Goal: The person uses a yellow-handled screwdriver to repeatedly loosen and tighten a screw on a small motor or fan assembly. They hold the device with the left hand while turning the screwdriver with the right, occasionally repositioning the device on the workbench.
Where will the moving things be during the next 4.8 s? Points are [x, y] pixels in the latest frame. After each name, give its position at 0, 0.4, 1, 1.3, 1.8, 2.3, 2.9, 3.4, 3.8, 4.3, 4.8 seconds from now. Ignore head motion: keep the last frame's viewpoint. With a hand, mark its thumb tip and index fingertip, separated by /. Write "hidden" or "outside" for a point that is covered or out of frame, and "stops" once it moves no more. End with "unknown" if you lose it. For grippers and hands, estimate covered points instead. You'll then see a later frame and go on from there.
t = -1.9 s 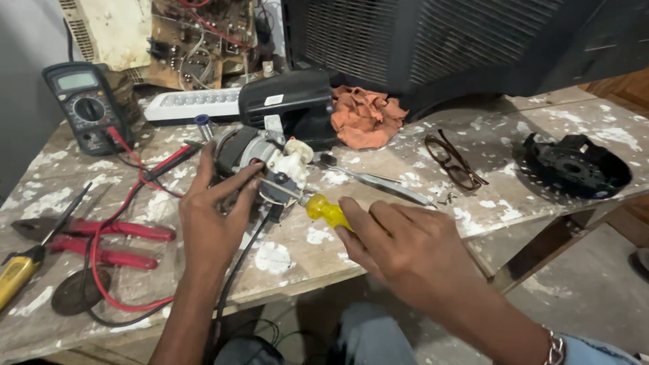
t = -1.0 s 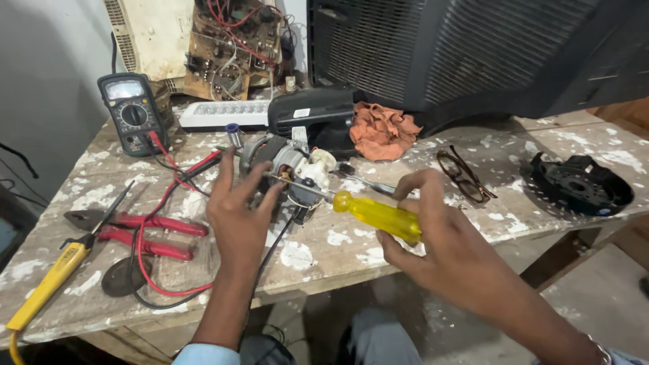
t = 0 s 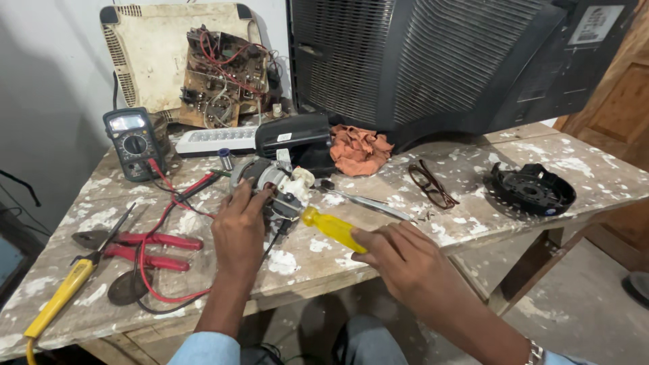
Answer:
yellow-handled screwdriver: [313, 218] [315, 222] [318, 213] [319, 208] [322, 209] [319, 212] [322, 205] [322, 208] [323, 216] [331, 210] [329, 210]
left hand: [255, 205]/[266, 187] [256, 204]/[267, 190] [289, 229]/[298, 205] [355, 237]/[354, 206] [350, 241]/[354, 209] [354, 240]/[356, 215] [344, 240]/[348, 208] [350, 236]/[355, 207] [356, 238]/[359, 213] [353, 233]/[357, 203] [353, 234]/[358, 206]
right hand: [364, 257]/[365, 234] [357, 265]/[362, 223] [355, 220]/[383, 229] [362, 213]/[379, 219] [368, 229]/[381, 221] [365, 234]/[378, 226] [368, 248]/[378, 212] [372, 238]/[382, 212] [365, 242]/[380, 231] [375, 234]/[389, 217] [381, 240]/[393, 215]

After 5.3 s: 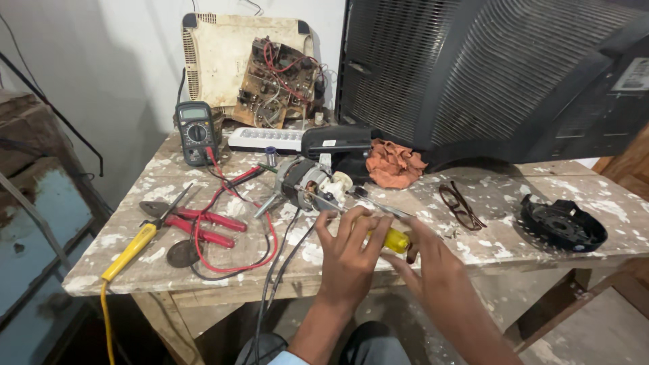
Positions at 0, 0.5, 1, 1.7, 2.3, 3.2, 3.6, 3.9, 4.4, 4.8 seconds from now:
yellow-handled screwdriver: [357, 219] [362, 215] [365, 210] [370, 214] [365, 221] [363, 211] [363, 210] [363, 221] [365, 213] [363, 218]
right hand: [397, 256]/[410, 227] [399, 255]/[413, 224] [402, 248]/[417, 222] [404, 252]/[414, 219] [398, 260]/[407, 228] [408, 240]/[419, 230] [407, 238]/[415, 221] [402, 253]/[414, 224] [410, 239]/[420, 231] [402, 250]/[418, 221]

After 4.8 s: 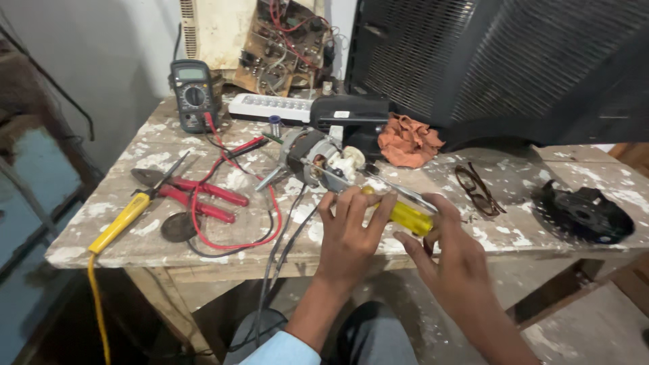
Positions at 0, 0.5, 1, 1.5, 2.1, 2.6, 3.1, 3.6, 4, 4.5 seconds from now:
left hand: [379, 217]/[392, 189] [386, 218]/[395, 193] [386, 215]/[394, 189] [363, 211]/[338, 161] [308, 166]/[285, 144] [310, 169]/[287, 146] [309, 171]/[284, 146] [318, 173]/[287, 142] [320, 171]/[325, 161] [320, 174]/[316, 155]
right hand: [413, 234]/[431, 204] [413, 237]/[425, 204] [403, 230]/[405, 202] [393, 229]/[398, 196] [413, 217]/[366, 182] [389, 193]/[386, 201] [401, 221]/[377, 196] [387, 203]/[384, 199] [380, 204]/[384, 186] [411, 219]/[383, 197]

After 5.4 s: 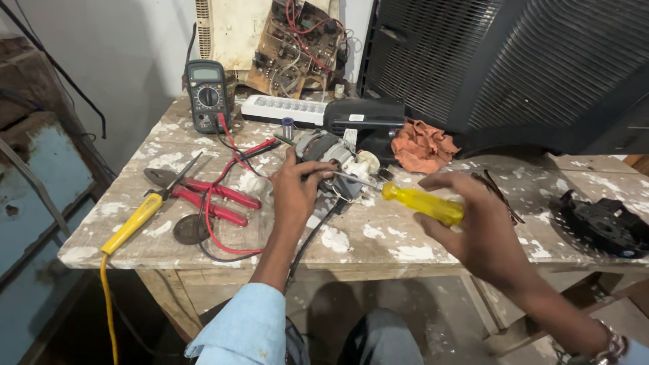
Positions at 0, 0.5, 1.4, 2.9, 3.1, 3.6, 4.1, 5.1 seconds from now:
yellow-handled screwdriver: [391, 192] [378, 184] [385, 201] [377, 207] [377, 207] [375, 206] [381, 208] [384, 198]
left hand: [327, 174]/[329, 164] [322, 171]/[323, 157] [324, 175]/[328, 164] [323, 177]/[327, 164] [327, 177]/[329, 163] [326, 175]/[329, 163] [328, 174]/[297, 141] [334, 174]/[300, 145]
right hand: [414, 219]/[425, 188] [410, 183]/[415, 192] [414, 228]/[424, 197] [395, 248]/[408, 205] [409, 227]/[418, 211] [405, 244]/[410, 217] [402, 228]/[406, 218] [408, 221]/[411, 205]

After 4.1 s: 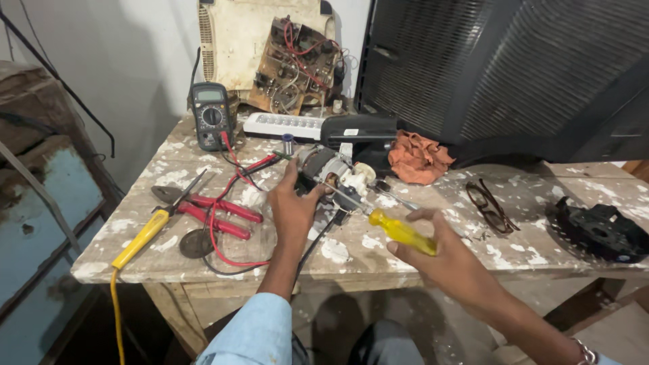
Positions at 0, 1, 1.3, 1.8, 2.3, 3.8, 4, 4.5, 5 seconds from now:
yellow-handled screwdriver: [379, 218] [381, 209] [391, 211] [388, 202] [386, 204] [386, 204] [386, 203] [379, 206] [375, 211]
right hand: [400, 238]/[405, 227] [406, 231]/[408, 214] [422, 217]/[422, 225] [419, 213]/[437, 225] [420, 240]/[427, 209] [427, 203]/[432, 228] [421, 215]/[431, 209] [408, 224]/[430, 226] [396, 241]/[408, 218]

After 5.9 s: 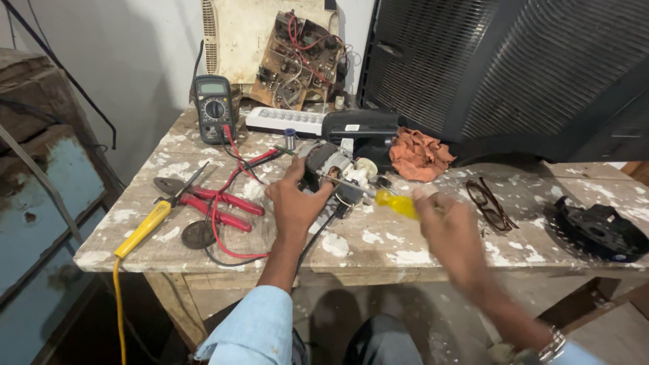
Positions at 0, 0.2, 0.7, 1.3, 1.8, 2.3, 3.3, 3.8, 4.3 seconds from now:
left hand: [328, 180]/[304, 157] [328, 179]/[306, 155] [326, 179]/[307, 155] [331, 179]/[306, 157] [337, 184]/[322, 158] [327, 177]/[326, 169] [322, 176]/[298, 162] [329, 183]/[323, 160] [325, 180]/[327, 166]
right hand: [413, 204]/[417, 218] [423, 215]/[423, 222] [406, 232]/[416, 206] [416, 230]/[433, 201] [448, 177]/[434, 231] [425, 227]/[436, 197] [415, 228]/[428, 207] [436, 197]/[427, 249] [418, 223]/[433, 203]

